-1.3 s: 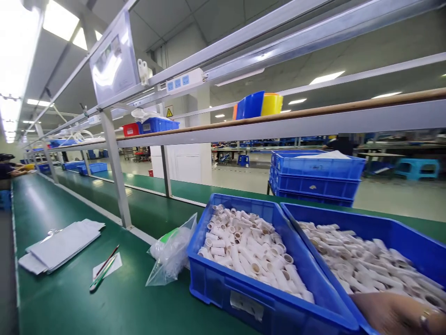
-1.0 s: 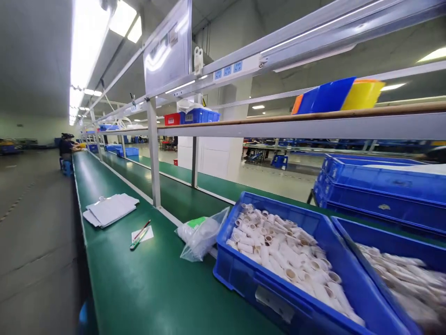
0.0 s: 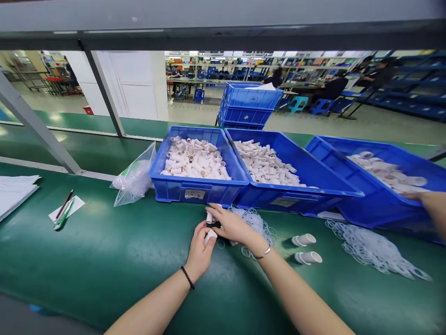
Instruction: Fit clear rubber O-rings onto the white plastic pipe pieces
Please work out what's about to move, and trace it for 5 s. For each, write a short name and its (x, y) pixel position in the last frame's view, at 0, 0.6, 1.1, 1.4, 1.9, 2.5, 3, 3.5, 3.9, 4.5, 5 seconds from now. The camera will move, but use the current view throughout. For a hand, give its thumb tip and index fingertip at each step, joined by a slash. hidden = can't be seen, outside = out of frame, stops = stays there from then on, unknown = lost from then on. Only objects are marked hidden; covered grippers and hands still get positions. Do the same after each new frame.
white plastic pipe piece: (210, 236) (213, 240) (208, 234) (202, 233) (207, 238) (208, 236) (211, 240) (217, 240) (213, 242) (219, 248) (224, 255)
white plastic pipe piece: (210, 218) (231, 233) (230, 233) (224, 232) (228, 237) (234, 237) (264, 229) (296, 234) (318, 237) stops
clear rubber O-ring: (221, 244) (221, 244) (221, 244) (221, 244) (221, 244) (221, 244) (221, 244) (221, 244) (223, 245) (226, 246) (228, 256)
left hand: (212, 237)/(214, 233) (216, 242)/(214, 235) (210, 237)/(206, 224) (208, 235)/(202, 226) (217, 242)/(208, 230) (217, 241)/(208, 231) (218, 244)/(211, 232) (221, 244)/(215, 230) (213, 236)/(213, 228) (224, 252)/(218, 242) (227, 261)/(225, 253)
right hand: (216, 227)/(206, 210) (237, 232)/(231, 223) (225, 237)/(223, 221) (220, 240)/(218, 226) (222, 245)/(219, 232) (223, 249)/(231, 235) (258, 231)/(257, 233) unknown

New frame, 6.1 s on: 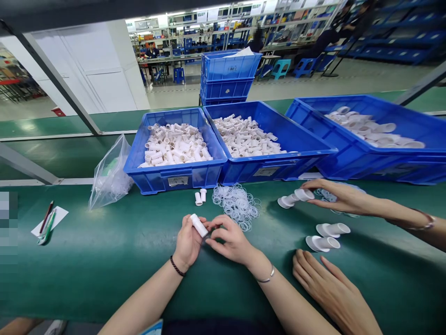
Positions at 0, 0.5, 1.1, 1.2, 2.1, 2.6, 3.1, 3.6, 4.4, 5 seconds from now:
white plastic pipe piece: (199, 225) (253, 201) (296, 216) stops
white plastic pipe piece: (188, 229) (195, 234) (203, 228) (202, 226) (205, 229) (204, 231) (207, 232) (212, 235) (209, 232) (245, 234)
clear rubber O-ring: hidden hidden hidden (232, 223) (232, 223) (226, 223) (213, 230) (215, 234) (208, 226) hidden
left hand: (193, 216)/(195, 218) (204, 235)/(202, 219) (202, 227)/(201, 222) (204, 228)/(199, 222) (208, 231)/(206, 223) (214, 240)/(204, 224) (210, 235)/(207, 229) (210, 237)/(210, 229) (205, 225)/(205, 226) (191, 160)/(188, 148)
right hand: (209, 236)/(211, 236) (258, 208)/(255, 205) (242, 215)/(239, 213) (237, 216)/(234, 216) (232, 217)/(228, 213) (229, 217)/(227, 220) (215, 227)/(213, 231) (214, 225)/(212, 229) (211, 228)/(206, 225) (220, 224)/(218, 223)

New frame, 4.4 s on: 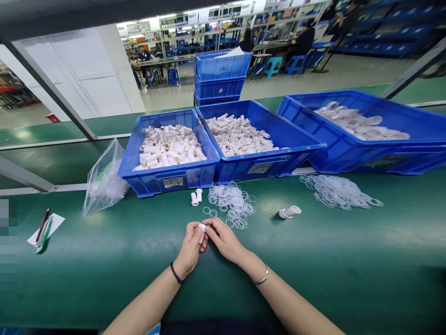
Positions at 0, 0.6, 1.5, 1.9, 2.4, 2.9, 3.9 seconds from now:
white plastic pipe piece: (201, 233) (226, 227) hidden hidden hidden hidden (205, 254)
white plastic pipe piece: hidden hidden hidden hidden hidden (198, 202) (175, 203)
left hand: (201, 226)/(202, 227) (185, 162)/(182, 150) (182, 167)/(187, 159) (189, 168)/(194, 162) (191, 161)/(188, 157) (188, 203)/(184, 194) (174, 202)/(172, 193)
right hand: (207, 228)/(202, 226) (216, 224)/(215, 223) (223, 222)/(220, 224) (224, 222)/(221, 225) (224, 226)/(221, 226) (222, 222)/(219, 224) (213, 248)/(211, 257)

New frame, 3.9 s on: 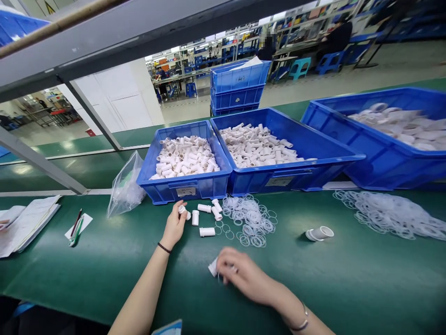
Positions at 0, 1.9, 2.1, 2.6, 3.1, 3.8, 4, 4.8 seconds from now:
white plastic pipe piece: (215, 268) (211, 255) (212, 258) (212, 258) (210, 256) (219, 264) (212, 258) (304, 216)
white plastic pipe piece: (207, 232) (207, 232) (207, 232) (207, 232) (207, 232) (207, 232) (206, 239) (203, 264)
white plastic pipe piece: (184, 212) (165, 211) stops
left hand: (185, 211)/(184, 202) (217, 260)/(213, 245) (216, 261)/(212, 254) (215, 261)/(213, 253) (207, 249)/(212, 252) (218, 260)/(222, 260) (209, 252)/(211, 244) (211, 273)/(216, 259)
right hand: (222, 262)/(221, 272) (218, 245)/(216, 249) (217, 247)/(215, 250) (214, 244)/(215, 250) (213, 247)/(211, 247) (221, 251)/(212, 246) (218, 268)/(214, 251) (304, 214)/(306, 214)

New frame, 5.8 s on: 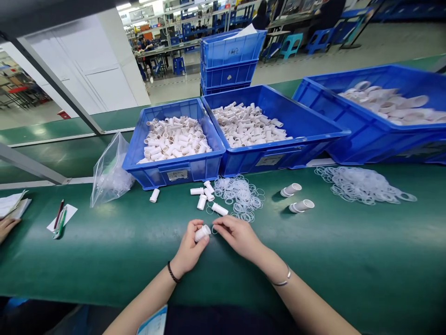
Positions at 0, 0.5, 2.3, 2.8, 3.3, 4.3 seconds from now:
right hand: (217, 224)/(214, 225) (212, 228)/(209, 229) (207, 211)/(212, 202) (218, 220)/(217, 213) (225, 212)/(222, 209) (214, 228)/(216, 231)

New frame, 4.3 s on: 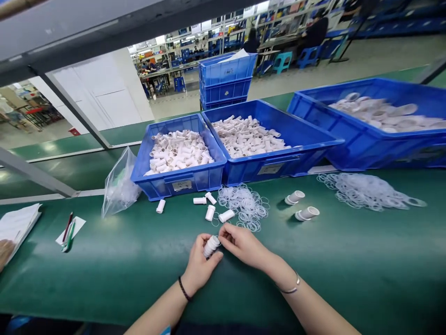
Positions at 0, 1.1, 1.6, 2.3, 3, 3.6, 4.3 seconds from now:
white plastic pipe piece: (211, 246) (212, 250) (207, 246) (203, 236) (291, 209) stops
white plastic pipe piece: (161, 206) (161, 206) (161, 206) (161, 206) (161, 205) (196, 230) (210, 237)
clear rubber O-ring: (218, 241) (217, 250) (208, 238) hidden hidden hidden hidden
clear rubber O-ring: hidden hidden hidden (241, 227) (241, 227) (241, 227) (227, 225)
left hand: (220, 252)/(213, 239) (217, 256)/(217, 250) (205, 235)/(210, 239) (198, 230)/(205, 232) (166, 214)/(167, 208) (195, 227)/(193, 225) (206, 233)/(214, 229)
right hand: (221, 237)/(223, 241) (220, 240)/(217, 243) (210, 237)/(211, 237) (214, 245)/(206, 244) (293, 204)/(297, 205) (240, 210)/(239, 211) (232, 220)/(232, 224)

